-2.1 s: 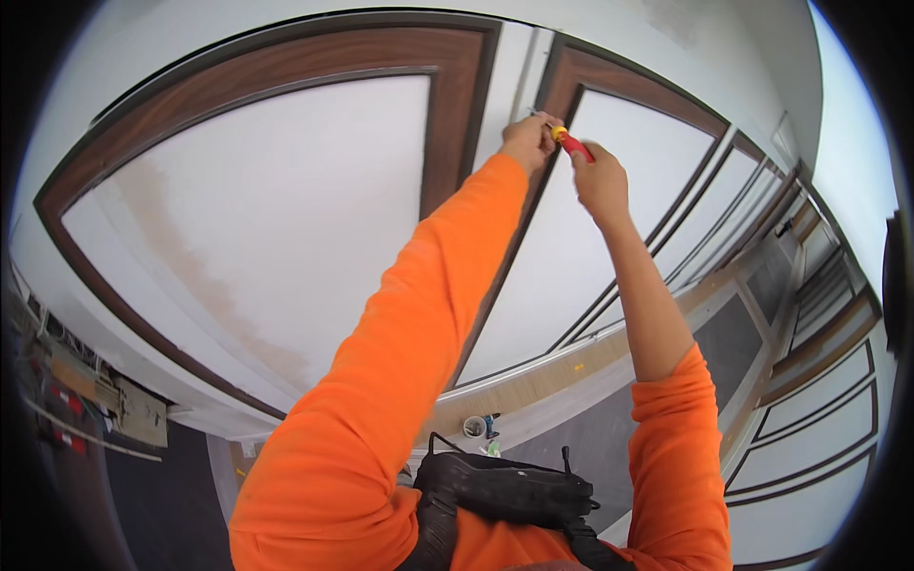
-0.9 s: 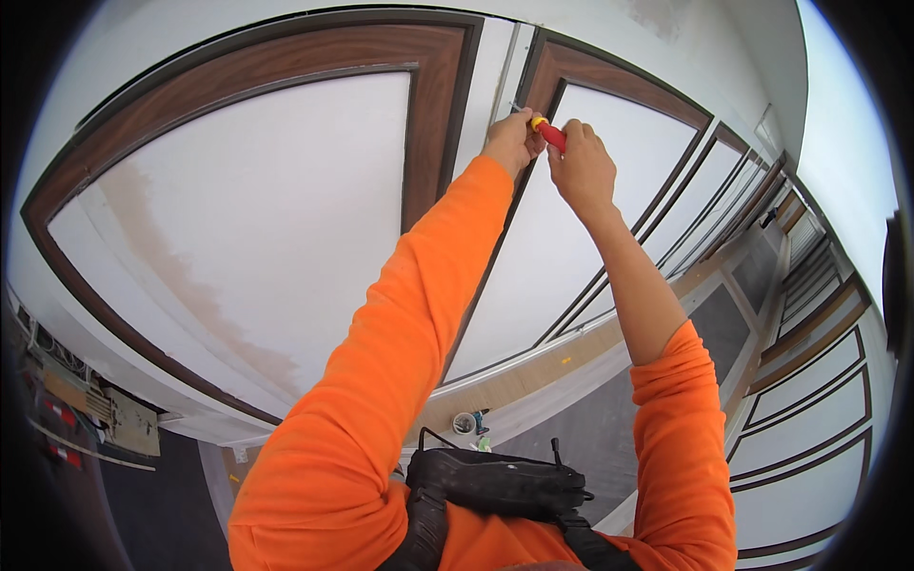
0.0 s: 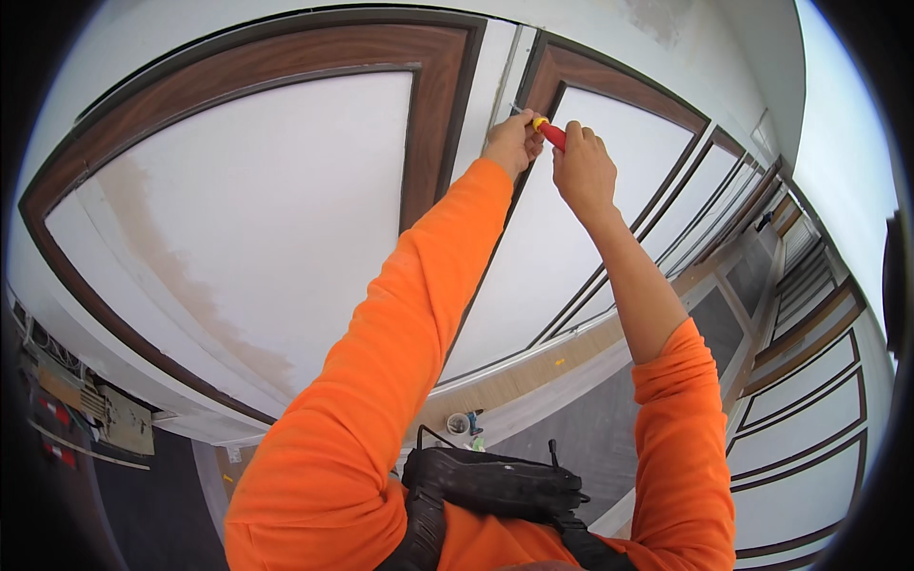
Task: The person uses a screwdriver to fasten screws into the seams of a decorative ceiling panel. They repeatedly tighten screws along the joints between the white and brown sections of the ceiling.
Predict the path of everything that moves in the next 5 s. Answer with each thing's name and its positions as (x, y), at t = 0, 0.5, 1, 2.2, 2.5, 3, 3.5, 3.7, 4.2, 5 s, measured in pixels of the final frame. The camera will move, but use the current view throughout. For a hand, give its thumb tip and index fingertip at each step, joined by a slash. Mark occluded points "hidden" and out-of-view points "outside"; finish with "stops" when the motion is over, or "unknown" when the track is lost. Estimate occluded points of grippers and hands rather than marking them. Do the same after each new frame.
left hand: (526, 115)/(538, 119) (531, 115)/(539, 117) (527, 111)/(533, 115) (538, 109)/(541, 116) (533, 113)/(538, 115) (527, 114)/(539, 115) (518, 114)/(528, 117) (511, 103)/(515, 107) stops
right hand: (555, 144)/(573, 143) (561, 145)/(557, 164) (557, 146)/(568, 154) (557, 145)/(563, 158) (566, 141)/(553, 166) (573, 139)/(556, 165) (554, 146)/(552, 164) (562, 148)/(560, 133) (563, 132)/(550, 141) (564, 141)/(555, 143)

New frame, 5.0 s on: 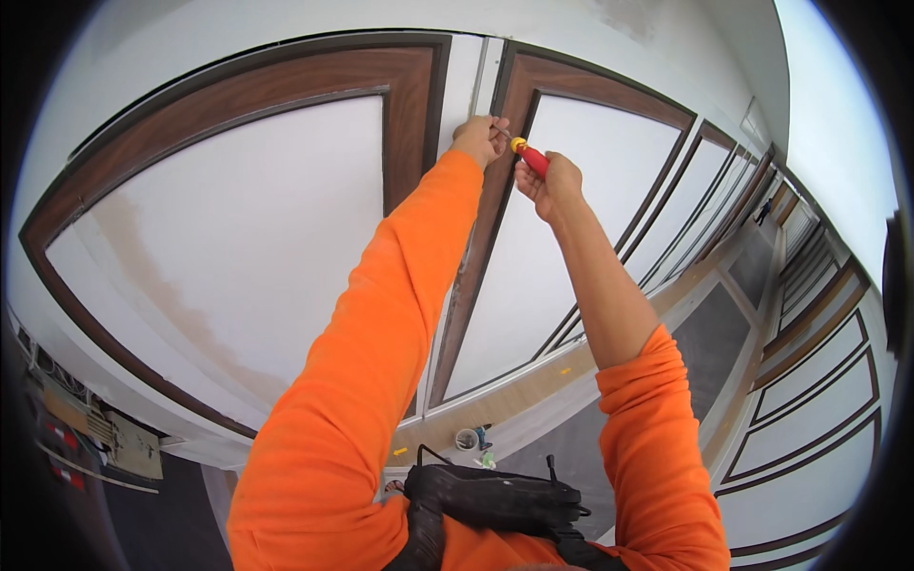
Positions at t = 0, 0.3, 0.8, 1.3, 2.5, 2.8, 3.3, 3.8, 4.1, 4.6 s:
red and yellow screwdriver: (530, 156) (523, 157) (553, 229) (532, 158) (537, 144) (536, 134) stops
metal screwdriver bit shaft: (503, 131) (500, 135) (539, 185) (509, 136) (508, 115) (510, 116) (509, 117) (511, 111) (513, 111) (515, 100)
left hand: (490, 118)/(494, 118) (489, 117)/(494, 119) (484, 122)/(493, 126) (487, 113)/(498, 107) (493, 104)/(496, 100) (496, 103)/(500, 99) (493, 106)/(495, 103) (497, 106)/(501, 97) (487, 108)/(492, 103) (490, 102)/(494, 96)
right hand: (541, 149)/(533, 152) (532, 168)/(532, 148) (562, 224)/(550, 222) (538, 170)/(538, 168) (546, 139)/(539, 143) (543, 141)/(552, 143) (539, 143)/(546, 135) (549, 113)/(545, 116) (540, 130)/(546, 113) (539, 139)/(545, 124)

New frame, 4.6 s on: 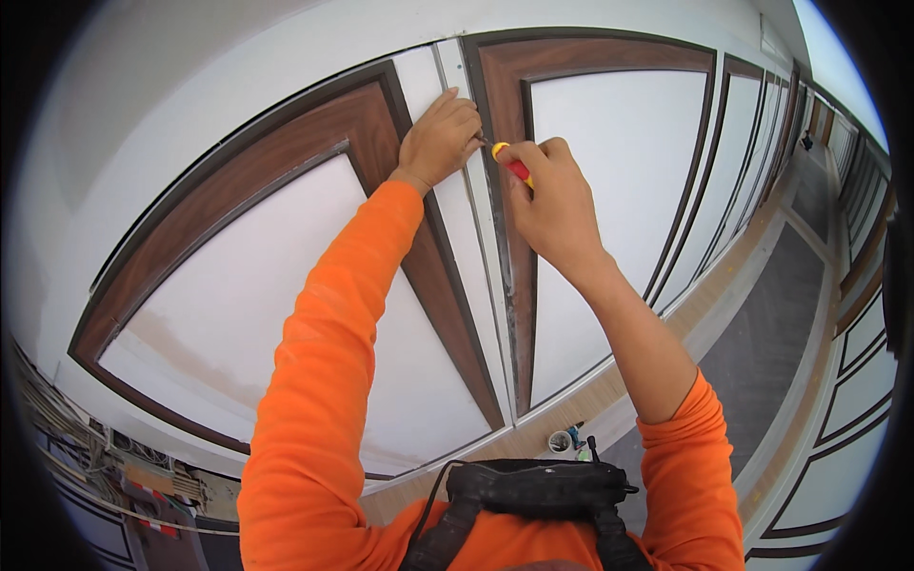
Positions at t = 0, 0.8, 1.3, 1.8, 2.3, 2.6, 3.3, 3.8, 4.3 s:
red and yellow screwdriver: (513, 163) (515, 157) (515, 160) (541, 171) (566, 210) (586, 309) (523, 462) (557, 451) (550, 471)
metal screwdriver bit shaft: (486, 143) (489, 141) (490, 141) (503, 142) (550, 147) (569, 241) (488, 402) (502, 446) (517, 469)
left hand: (480, 137)/(480, 132) (480, 139)/(483, 133) (480, 139)/(482, 133) (481, 142)/(479, 135) (470, 129)/(484, 121) (467, 138)/(483, 131) (460, 375)/(472, 383) (490, 455)/(477, 460) (512, 477)/(500, 472)
right hand: (520, 172)/(522, 154) (516, 166)/(520, 138) (527, 172)/(519, 146) (554, 191)/(553, 160) (580, 223)/(561, 209) (594, 316)/(582, 297) (524, 471)/(515, 464) (551, 462)/(549, 438) (553, 478)/(545, 457)

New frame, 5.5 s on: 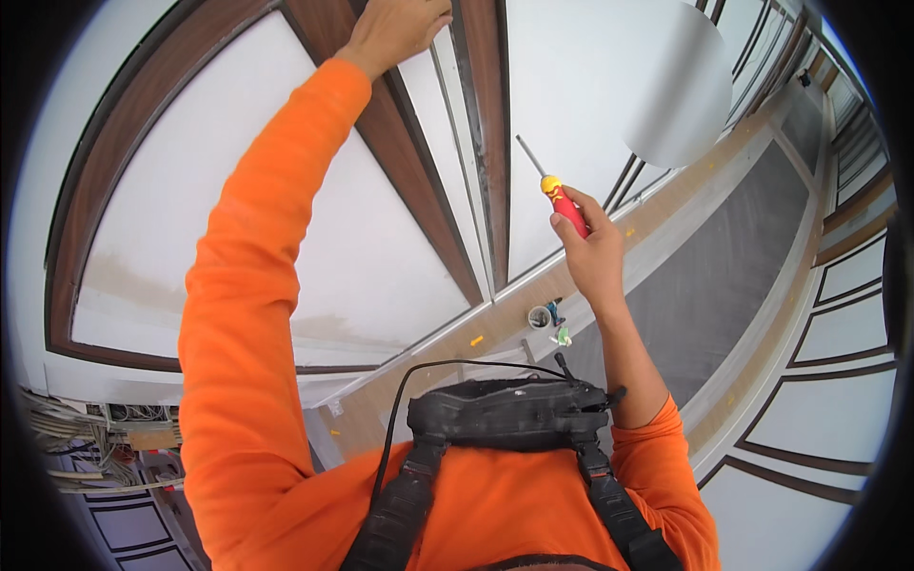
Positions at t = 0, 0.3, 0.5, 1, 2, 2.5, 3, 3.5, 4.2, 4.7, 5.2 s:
red and yellow screwdriver: (563, 206) (524, 140) (505, 113) (496, 112) (502, 107) (502, 107) (498, 93) (496, 102) (496, 122) (499, 105) (491, 102)
metal screwdriver bit shaft: (530, 156) (488, 101) (474, 82) (469, 84) stops
left hand: (445, 22)/(439, 16) outside (449, 0)/outside outside (450, 17)/outside (453, 18)/outside (450, 16)/outside (446, 18)/(439, 0) stops
right hand: (558, 216)/(568, 191) (525, 152)/(529, 124) (508, 129)/(511, 102) (506, 127)/(500, 102) (501, 109)/(502, 101) (500, 111)/(499, 100) (513, 115)/(502, 90) (503, 105)/(502, 94) (501, 108)/(502, 105) (515, 129)/(506, 104) (494, 107)/(497, 98)

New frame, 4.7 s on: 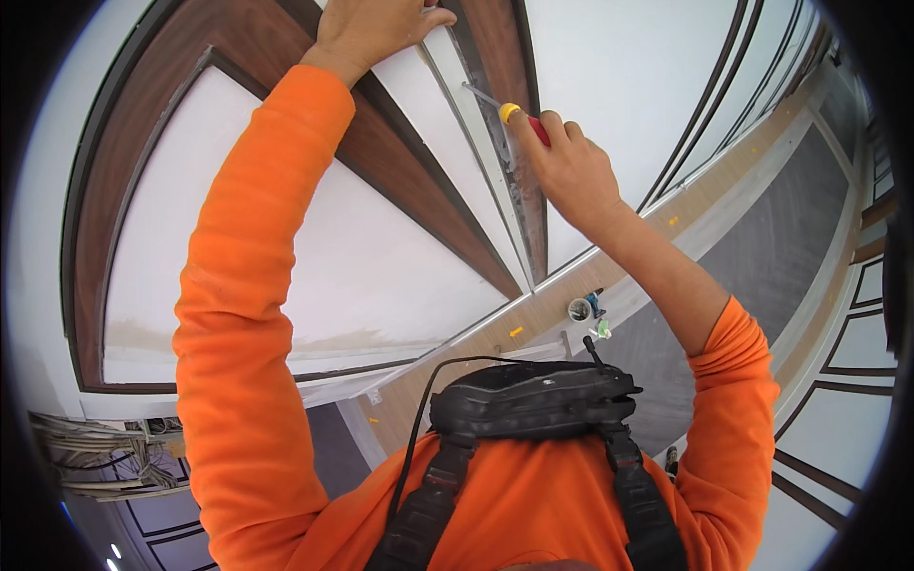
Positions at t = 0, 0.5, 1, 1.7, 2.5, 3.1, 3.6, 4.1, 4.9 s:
red and yellow screwdriver: (524, 123) (513, 122) (527, 125) (512, 105) (503, 91) (544, 132) (526, 111) (512, 84) (508, 109)
metal screwdriver bit shaft: (483, 94) (478, 96) (481, 93) (481, 92) (479, 85) (507, 94) (494, 92) (485, 84) (476, 90)
right hand: (545, 153)/(532, 123) (517, 130)/(520, 117) (525, 117)/(516, 120) (543, 127)/(525, 102) (537, 115)/(525, 94) (536, 145)/(545, 123) (549, 138)/(541, 105) (552, 107)/(528, 88) (527, 120)/(531, 109)

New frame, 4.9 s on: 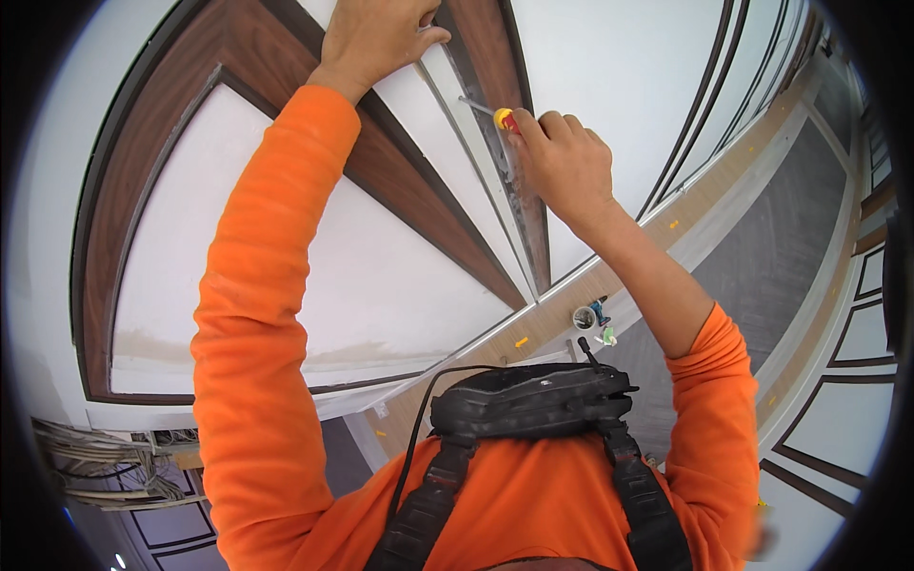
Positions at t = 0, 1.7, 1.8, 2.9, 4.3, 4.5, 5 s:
red and yellow screwdriver: (508, 123) (526, 111) (529, 114) (542, 121) (551, 393) (596, 398) (634, 403)
metal screwdriver bit shaft: (477, 106) (493, 101) (494, 102) (503, 104) (509, 359) (394, 312) (575, 379)
left hand: (442, 33)/(422, 19) (455, 32)/(437, 18) (457, 31)/(439, 18) (472, 34)/(456, 19) (485, 345)/(504, 356) (392, 301)/(401, 318) (568, 395)/(538, 378)
right hand: (527, 133)/(530, 122) (539, 129)/(539, 118) (539, 130)/(540, 122) (543, 132)/(550, 119) (545, 411)/(545, 390) (589, 406)/(584, 393) (621, 416)/(626, 387)

